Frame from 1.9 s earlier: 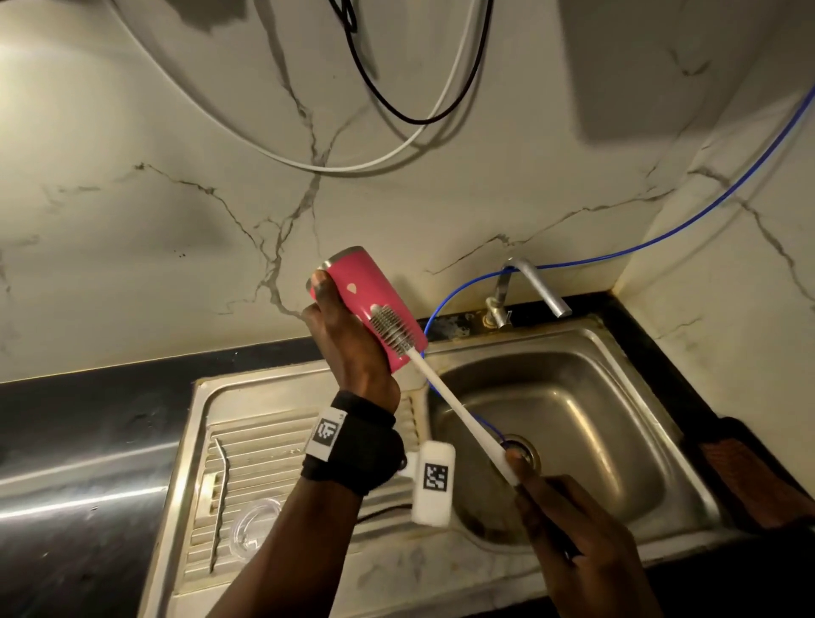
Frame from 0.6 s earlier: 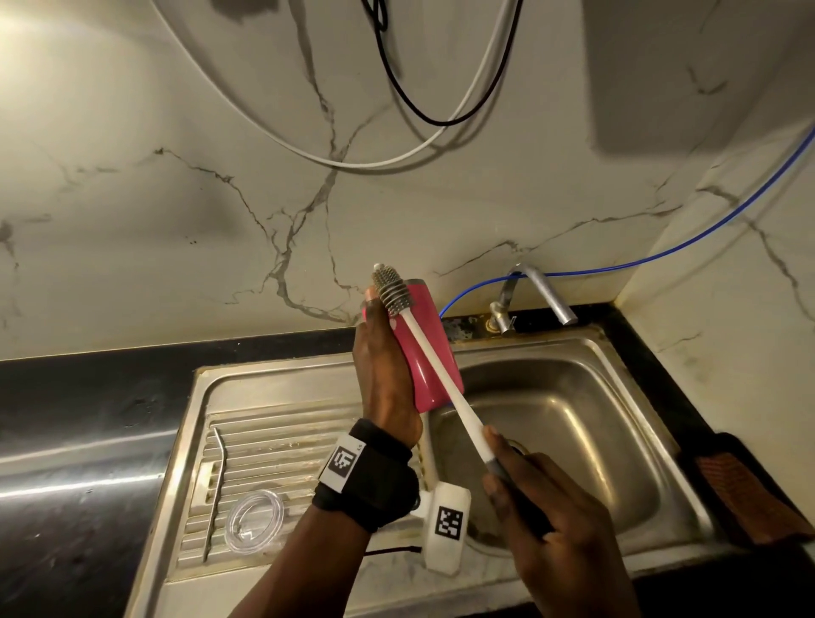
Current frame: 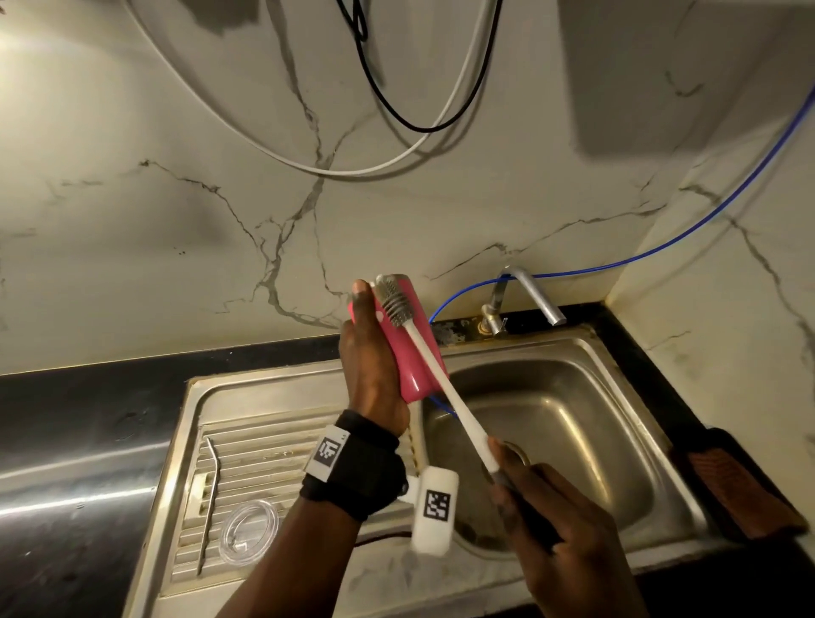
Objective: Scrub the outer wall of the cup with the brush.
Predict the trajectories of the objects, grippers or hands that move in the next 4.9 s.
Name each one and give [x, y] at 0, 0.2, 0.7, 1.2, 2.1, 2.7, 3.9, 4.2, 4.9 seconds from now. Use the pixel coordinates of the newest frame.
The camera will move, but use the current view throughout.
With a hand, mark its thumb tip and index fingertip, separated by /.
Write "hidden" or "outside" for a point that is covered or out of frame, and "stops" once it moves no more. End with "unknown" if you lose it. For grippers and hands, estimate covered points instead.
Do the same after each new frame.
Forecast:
pink tumbler cup: [402, 336] [405, 343] [402, 339] [372, 316] [365, 315] [390, 328] [408, 335] [364, 308] [367, 316]
white bottle brush with grey bristles: [460, 405] [464, 405] [457, 411] [460, 440] [463, 437] [460, 428] [467, 387] [462, 429] [465, 430]
left hand: [360, 285]/[392, 305] [367, 290]/[395, 307] [359, 290]/[385, 308] [322, 273]/[351, 292] [315, 272]/[353, 291] [351, 279]/[382, 297] [366, 278]/[391, 303] [315, 266]/[347, 287] [316, 270]/[352, 289]
right hand: [500, 502]/[496, 444] [501, 496]/[498, 438] [495, 506]/[494, 450] [504, 529]/[493, 476] [509, 526]/[500, 473] [515, 527]/[496, 482] [500, 478]/[494, 431] [506, 523]/[495, 479] [514, 517]/[493, 484]

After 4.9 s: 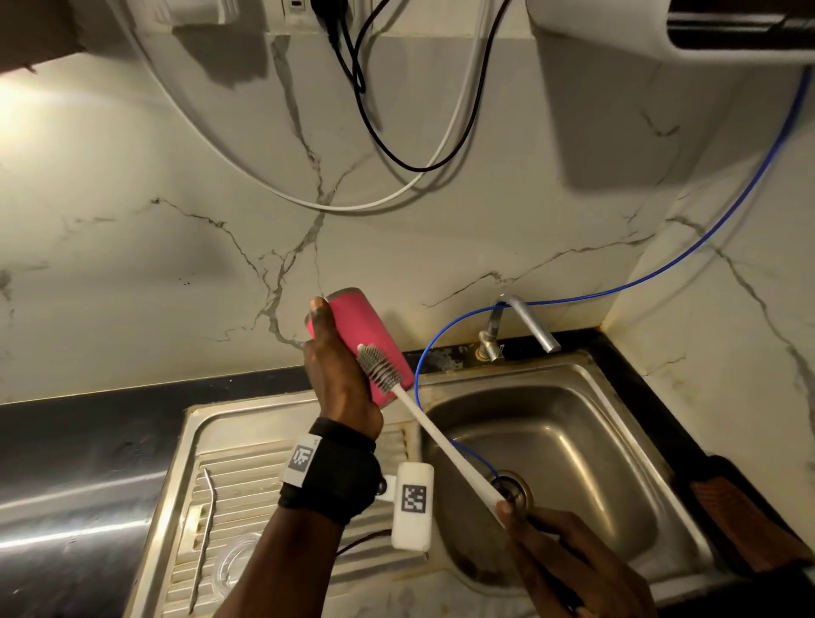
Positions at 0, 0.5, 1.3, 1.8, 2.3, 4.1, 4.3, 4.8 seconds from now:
pink tumbler cup: [364, 345] [354, 344] [353, 345] [383, 358] [385, 353] hidden hidden [365, 340]
white bottle brush with grey bristles: [460, 460] [467, 464] [462, 455] [459, 449] [447, 438] hidden hidden [466, 459]
left hand: [315, 302]/[350, 319] [307, 300]/[346, 318] [307, 305]/[347, 319] [345, 313]/[378, 330] [338, 307]/[365, 327] unknown

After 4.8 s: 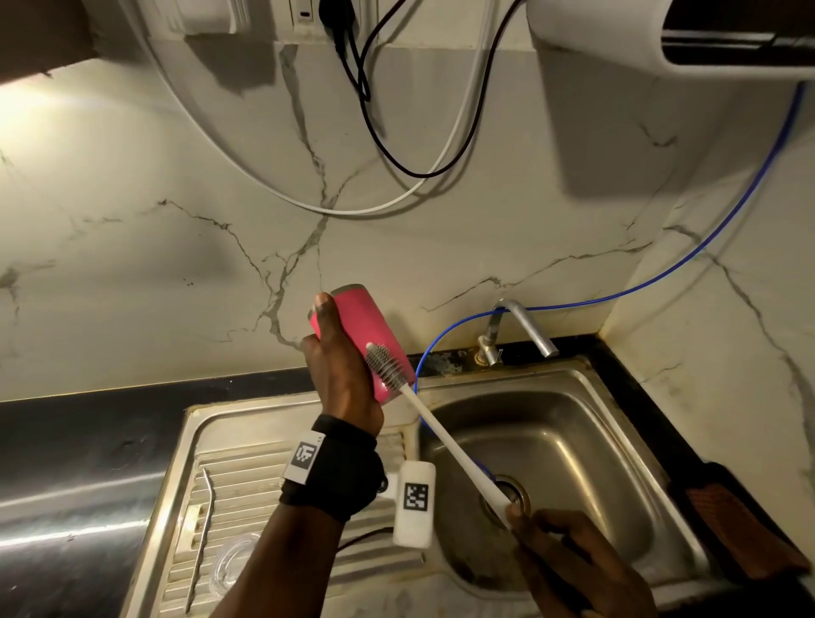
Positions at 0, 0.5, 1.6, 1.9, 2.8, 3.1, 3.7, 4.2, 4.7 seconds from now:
pink tumbler cup: [365, 342] [339, 327] [400, 366] [379, 350] [383, 348] [383, 348] [355, 334] [377, 347] [394, 360]
white bottle brush with grey bristles: [463, 459] [459, 457] [446, 411] [442, 447] [450, 432] [442, 437] [447, 467] [456, 446] [457, 402]
left hand: [316, 297]/[340, 319] [290, 283]/[316, 306] [368, 316]/[392, 336] [342, 304]/[364, 325] [346, 303]/[361, 327] [340, 299]/[362, 323] [320, 288]/[338, 308] [339, 298]/[359, 319] [354, 306]/[383, 325]
right hand: [517, 551]/[494, 512] [511, 552]/[498, 509] [477, 500]/[480, 454] [481, 542]/[479, 493] [485, 525]/[486, 484] [480, 533]/[480, 491] [489, 562]/[484, 520] [494, 541]/[494, 498] [484, 492]/[489, 449]

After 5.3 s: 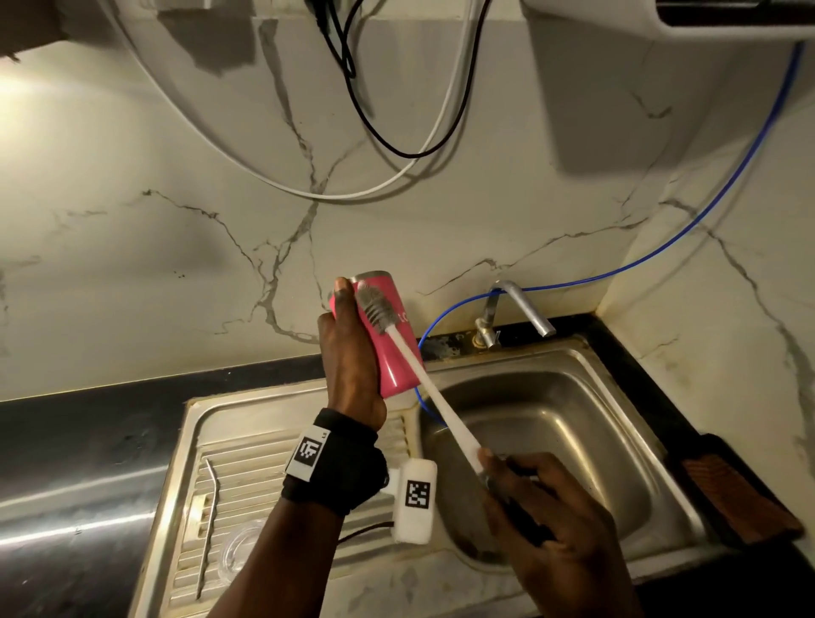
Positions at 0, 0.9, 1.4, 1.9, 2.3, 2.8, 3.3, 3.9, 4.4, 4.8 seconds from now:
pink tumbler cup: [385, 333] [383, 333] [350, 320] [357, 327] [361, 326] [364, 327] [384, 333] [398, 342] [411, 347] [397, 340]
white bottle brush with grey bristles: [444, 408] [447, 413] [454, 451] [454, 442] [451, 440] [450, 433] [453, 427] [459, 403] [462, 385] [459, 400]
left hand: [338, 283]/[362, 304] [340, 286]/[364, 308] [303, 280]/[335, 295] [305, 289]/[338, 303] [307, 288]/[341, 302] [311, 291]/[356, 299] [339, 291]/[376, 304] [364, 293]/[383, 315] [378, 293]/[393, 319] [364, 293]/[381, 314]
right hand: [482, 505]/[480, 461] [489, 501]/[487, 460] [504, 537]/[495, 496] [503, 532]/[493, 490] [501, 530]/[492, 486] [496, 523]/[489, 483] [502, 516]/[489, 470] [502, 491]/[494, 443] [502, 477]/[498, 428] [503, 490]/[496, 444]

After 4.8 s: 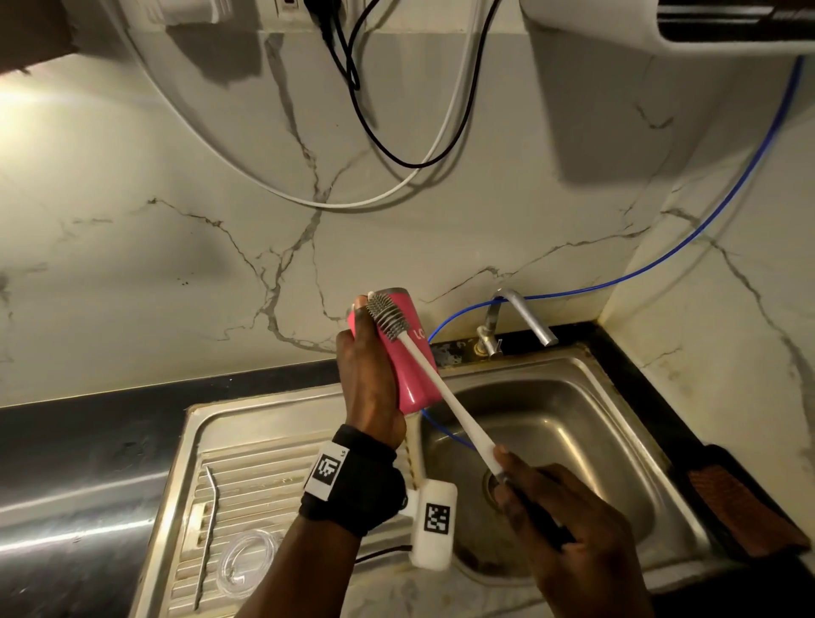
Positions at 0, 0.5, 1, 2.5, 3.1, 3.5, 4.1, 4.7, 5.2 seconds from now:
pink tumbler cup: [399, 349] [388, 343] [372, 335] [390, 339] [407, 355] [404, 355] [356, 327] [372, 335] [378, 337]
white bottle brush with grey bristles: [460, 412] [456, 420] [456, 446] [454, 438] [460, 400] [460, 394] [453, 456] [458, 433] [455, 425]
left hand: [365, 302]/[383, 323] [348, 297]/[367, 318] [324, 289]/[349, 310] [348, 292]/[380, 310] [364, 301]/[387, 328] [364, 300]/[383, 324] [305, 289]/[335, 308] [320, 296]/[359, 313] [337, 292]/[372, 311]
right hand: [504, 503]/[498, 456] [494, 516]/[491, 469] [497, 549]/[491, 501] [497, 531]/[489, 485] [489, 496]/[489, 450] [490, 492]/[493, 447] [506, 538]/[489, 499] [492, 536]/[481, 490] [504, 527]/[488, 477]

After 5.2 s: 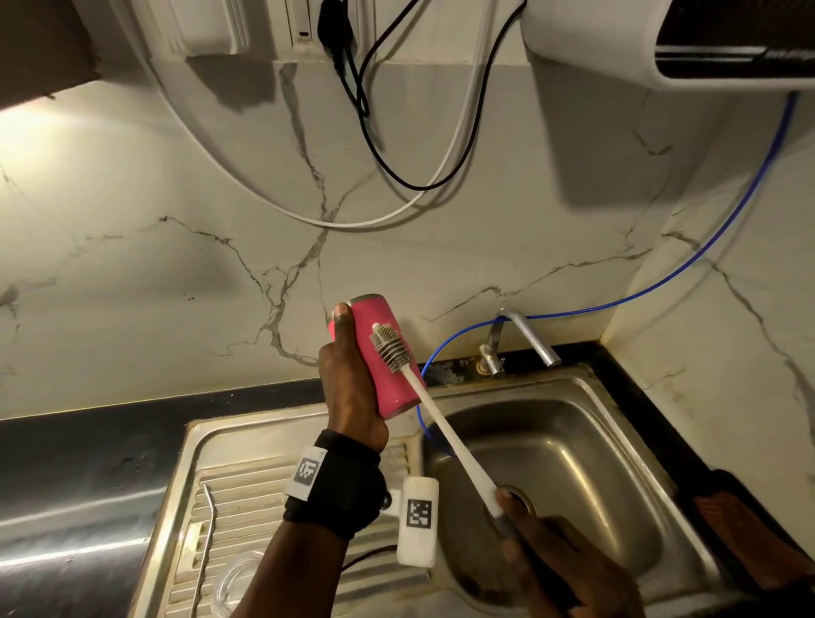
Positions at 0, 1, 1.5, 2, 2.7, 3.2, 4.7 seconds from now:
pink tumbler cup: [382, 356] [403, 363] [369, 355] [352, 351] [387, 367] [377, 357] [378, 364]
white bottle brush with grey bristles: [460, 447] [461, 422] [456, 478] [471, 480] [457, 470] [461, 476] [468, 437]
left hand: [342, 310]/[376, 330] [364, 312]/[389, 336] [319, 318]/[355, 333] [298, 317]/[344, 325] [345, 326]/[386, 337] [337, 321]/[381, 335] [340, 327]/[388, 340]
right hand: [509, 554]/[493, 501] [499, 525]/[493, 474] [503, 570]/[486, 529] [526, 575]/[510, 529] [501, 546]/[500, 494] [498, 543]/[490, 492] [499, 506]/[493, 464]

